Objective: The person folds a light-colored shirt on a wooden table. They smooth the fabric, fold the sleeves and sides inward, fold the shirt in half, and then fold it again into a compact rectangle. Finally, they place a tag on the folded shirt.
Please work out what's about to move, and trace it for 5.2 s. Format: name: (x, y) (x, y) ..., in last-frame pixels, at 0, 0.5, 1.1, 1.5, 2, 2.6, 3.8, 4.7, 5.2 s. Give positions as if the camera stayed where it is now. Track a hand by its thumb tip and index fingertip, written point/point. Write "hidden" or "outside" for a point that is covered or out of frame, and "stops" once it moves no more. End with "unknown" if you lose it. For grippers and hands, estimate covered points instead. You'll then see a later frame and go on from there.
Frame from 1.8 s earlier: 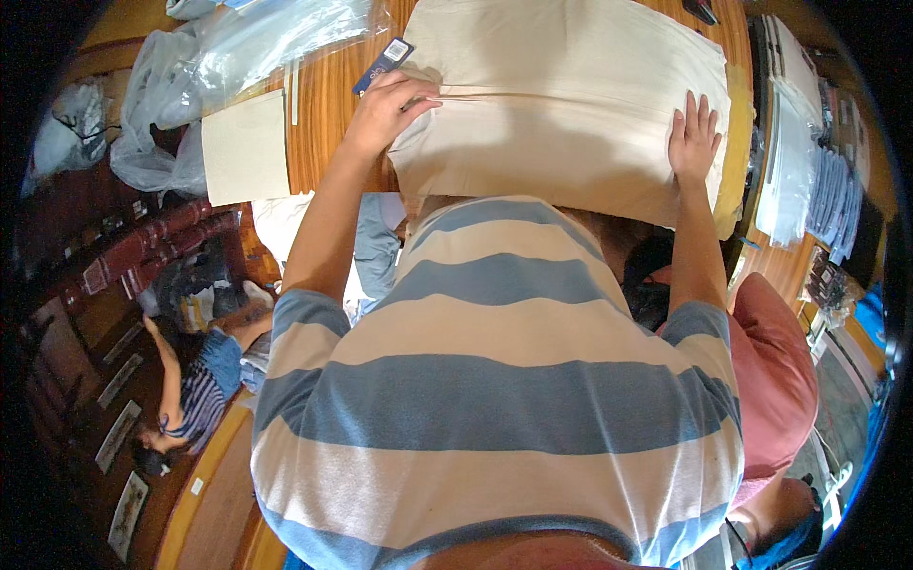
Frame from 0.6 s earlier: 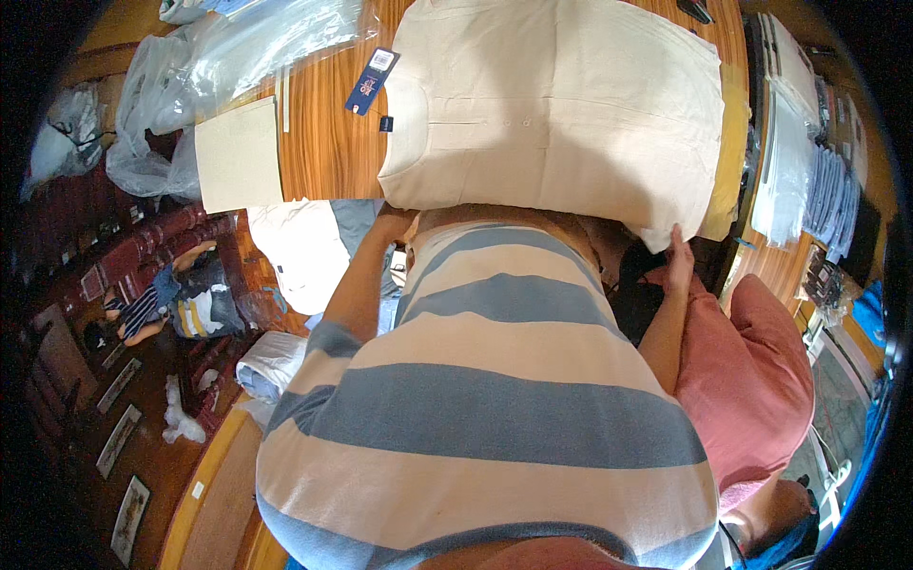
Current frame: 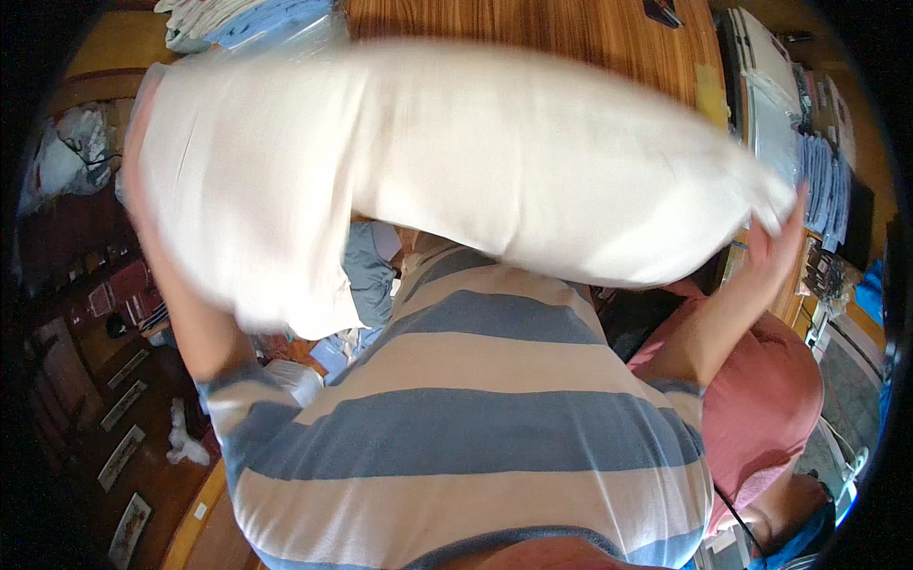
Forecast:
cream long-sleeved shirt with hang tag: (449, 157) (516, 76) (508, 171) (487, 67) outside (511, 124) (548, 98) (540, 100) (486, 110)
left hand: (162, 125)/(190, 99) (370, 164)/(342, 159) (301, 231)/(276, 169) unknown
right hand: (800, 189)/(778, 170) (648, 152)/(680, 155) (773, 198)/(779, 185) (781, 13)/(778, 14) unknown

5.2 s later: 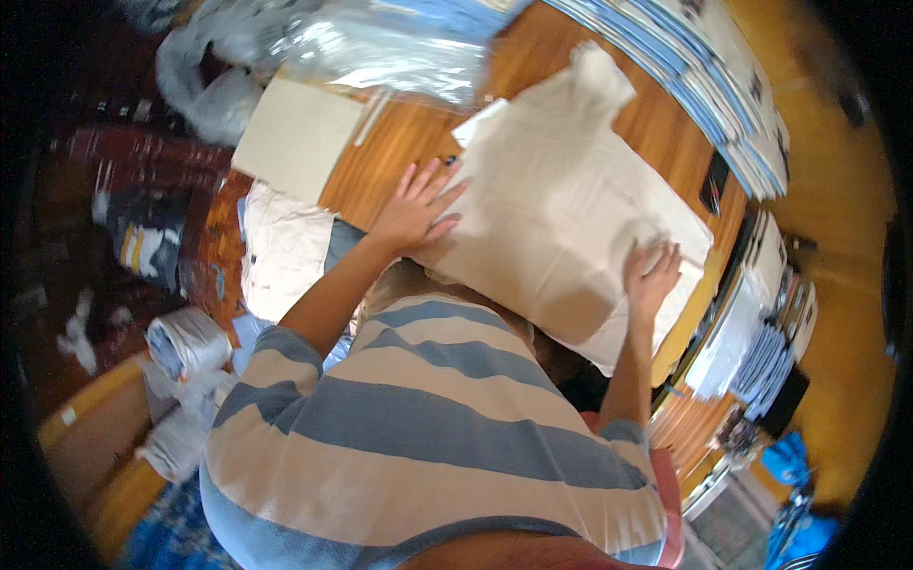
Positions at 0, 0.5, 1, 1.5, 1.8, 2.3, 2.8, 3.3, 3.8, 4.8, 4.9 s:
cream long-sleeved shirt with hang tag: (559, 217) (566, 225) (566, 225) (566, 225) (566, 225) (566, 225) (566, 225) (566, 225) (566, 225) (587, 229) (596, 230)
beige cardboard insert sheet: (297, 137) (296, 132) (292, 231) (622, 255) (640, 253) (519, 208) (516, 203) (513, 205) (499, 135) stops
left hand: (455, 222)/(465, 184) (352, 255)/(352, 237) (231, 235)/(263, 213) (516, 182)/(525, 144) (469, 157)/(483, 128) (451, 219)/(460, 174) (451, 232)/(460, 190) (449, 230)/(460, 194) (404, 283)/(396, 265) (487, 160)/(479, 146) (516, 177)/(515, 152)
right hand: (640, 250)/(666, 240) (317, 186)/(311, 147) (360, 248)/(338, 235) (636, 301)/(636, 297) (648, 301)/(652, 296) (546, 254)/(550, 250) (541, 250)/(577, 245) (541, 251)/(581, 239) (586, 375)/(586, 368) (678, 322)/(667, 319) (670, 316)/(671, 317)

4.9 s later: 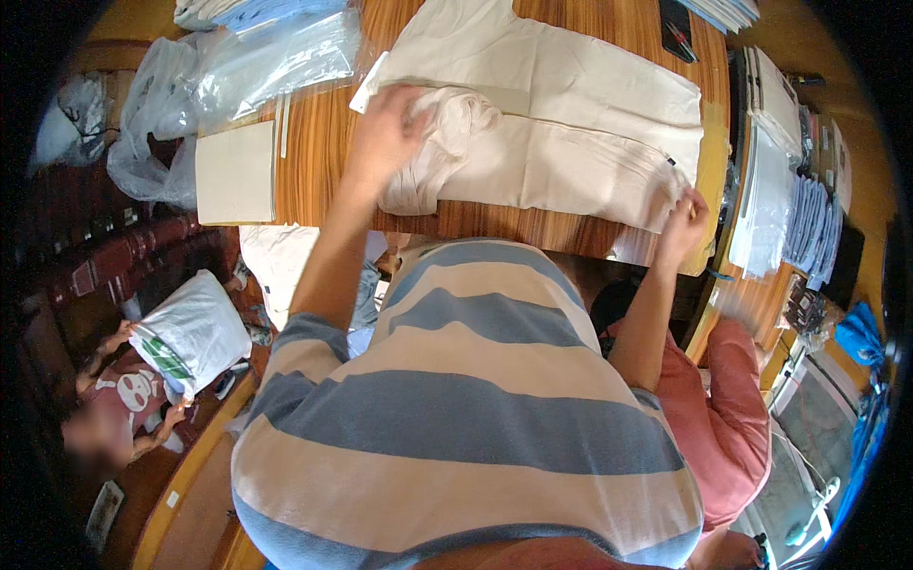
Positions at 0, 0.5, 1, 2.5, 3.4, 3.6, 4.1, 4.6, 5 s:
cream long-sleeved shirt with hang tag: (535, 125) (538, 114) (528, 103) (518, 115) (498, 102) (500, 99) (533, 112) (544, 131) (532, 127)
left hand: (430, 113)/(419, 90) (504, 111)/(508, 85) (502, 121)/(504, 98) (369, 182)/(371, 151) (400, 163)/(391, 113) (398, 160)/(390, 111) (388, 168)/(394, 105) (364, 184)/(378, 144) (361, 116)/(355, 96)
right hand: (683, 187)/(686, 187) (549, 141)/(555, 125) (692, 169)/(705, 167) (674, 189)/(700, 182) outside outside (647, 191)/(648, 183) (642, 227)/(662, 207) (683, 197)/(694, 191)

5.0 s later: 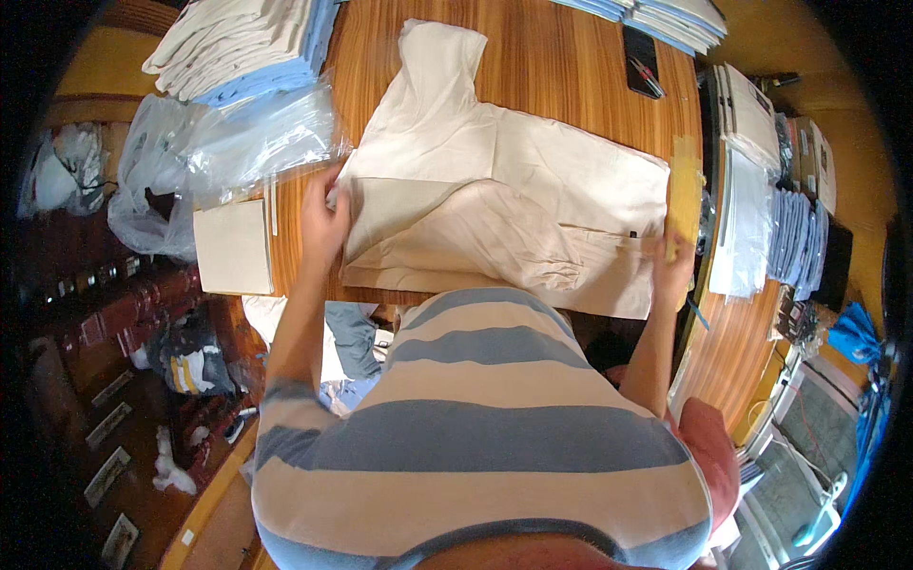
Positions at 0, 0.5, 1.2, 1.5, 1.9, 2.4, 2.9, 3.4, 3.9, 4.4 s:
cream long-sleeved shirt with hang tag: (499, 202) (499, 204) (506, 198) (489, 241) (462, 227) (420, 266) (457, 244) (478, 229) (481, 237) (498, 241)
left hand: (345, 190)/(339, 170) (388, 135)/(367, 146) (386, 114)/(374, 125) (358, 248)/(353, 252) (380, 246)/(375, 249) (326, 278)/(344, 275) (357, 302)/(352, 297) (446, 278)/(425, 235) (434, 288)/(441, 274) (447, 253)/(450, 212)
right hand: (660, 238)/(672, 231) (655, 170)/(658, 171) (684, 181)/(686, 185) (665, 287)/(667, 281) (578, 133)/(574, 127) (388, 245)/(379, 230) (598, 245)/(604, 230) (625, 263)/(643, 235) (637, 299)/(633, 295) (614, 247)/(633, 219)

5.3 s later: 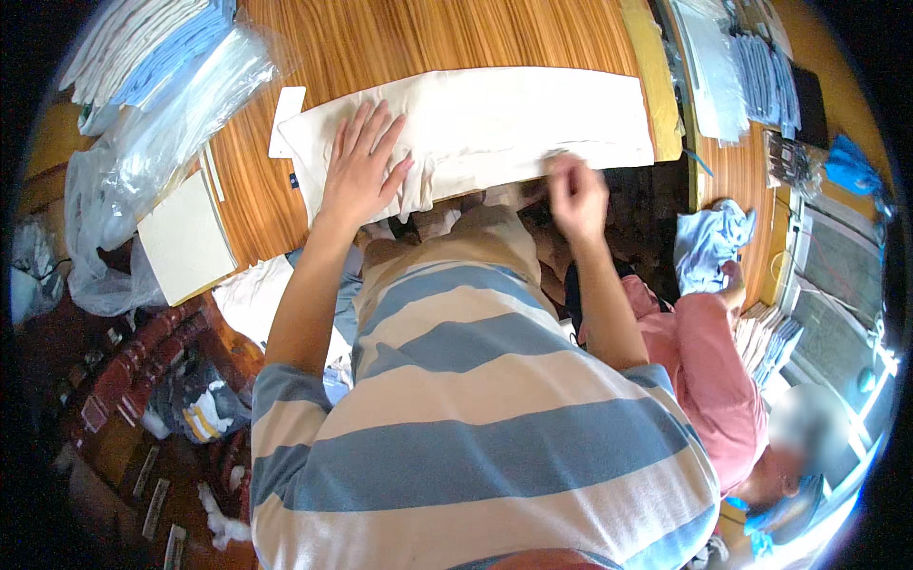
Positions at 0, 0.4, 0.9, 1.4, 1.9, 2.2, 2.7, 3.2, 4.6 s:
cream long-sleeved shirt with hang tag: (478, 131) (463, 132) (442, 142) (470, 129) (481, 126) (477, 136) (483, 133) (487, 121) (474, 46)
left hand: (405, 157)/(402, 117) (350, 256)/(350, 241) (388, 178)/(401, 146) (392, 170)/(392, 138) (365, 176)/(362, 149) (351, 137)/(341, 140) (364, 126)/(352, 113) (432, 137)/(424, 95) (534, 183)/(540, 179)
right hand: (551, 174)/(560, 162) (409, 232)/(412, 199) (518, 124)/(481, 134) (474, 58)/(494, 48) (586, 75)/(584, 68) (576, 102)/(586, 111) (568, 92)/(576, 102) (594, 98)/(605, 74) (582, 178)/(585, 162)

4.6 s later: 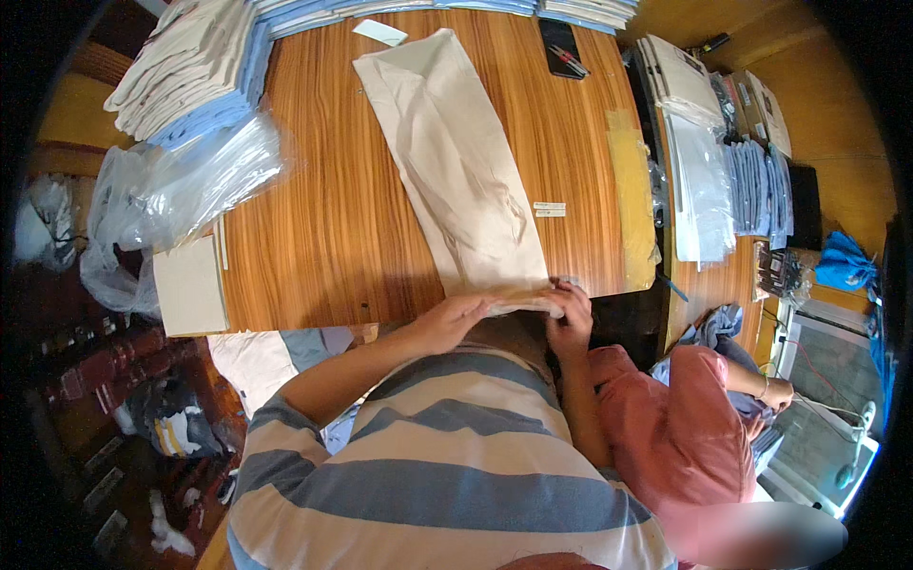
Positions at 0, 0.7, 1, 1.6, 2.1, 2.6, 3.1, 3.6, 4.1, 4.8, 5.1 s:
cream long-sleeved shirt with hang tag: (459, 171) (449, 160) (472, 179) (472, 225) (475, 194) (425, 202) (399, 212) (424, 224) (412, 113) (404, 230) (400, 232)
beige cardboard insert sheet: (407, 60) (424, 73) (460, 85) (473, 141) (478, 137) (402, 152) (398, 213) (395, 273) (415, 162) (411, 292) (404, 291)
left hand: (492, 312)/(502, 306) (459, 297)/(484, 220) (445, 321)/(495, 257) (456, 321)/(481, 291) (440, 172)/(439, 185) (386, 210)/(373, 219) (407, 231)/(404, 189) (389, 227)/(374, 216) (348, 105)/(359, 108) (361, 267)/(344, 272) (353, 278)/(352, 278)
right hand: (546, 307)/(549, 292) (505, 168)/(513, 174) (526, 201)/(525, 208) (509, 315)/(511, 276) (516, 188)/(512, 196) (451, 180)/(466, 187) (442, 168)/(458, 151) (471, 260)/(471, 269) (477, 98)/(485, 109) (467, 263)/(477, 263) (461, 276)/(463, 279)

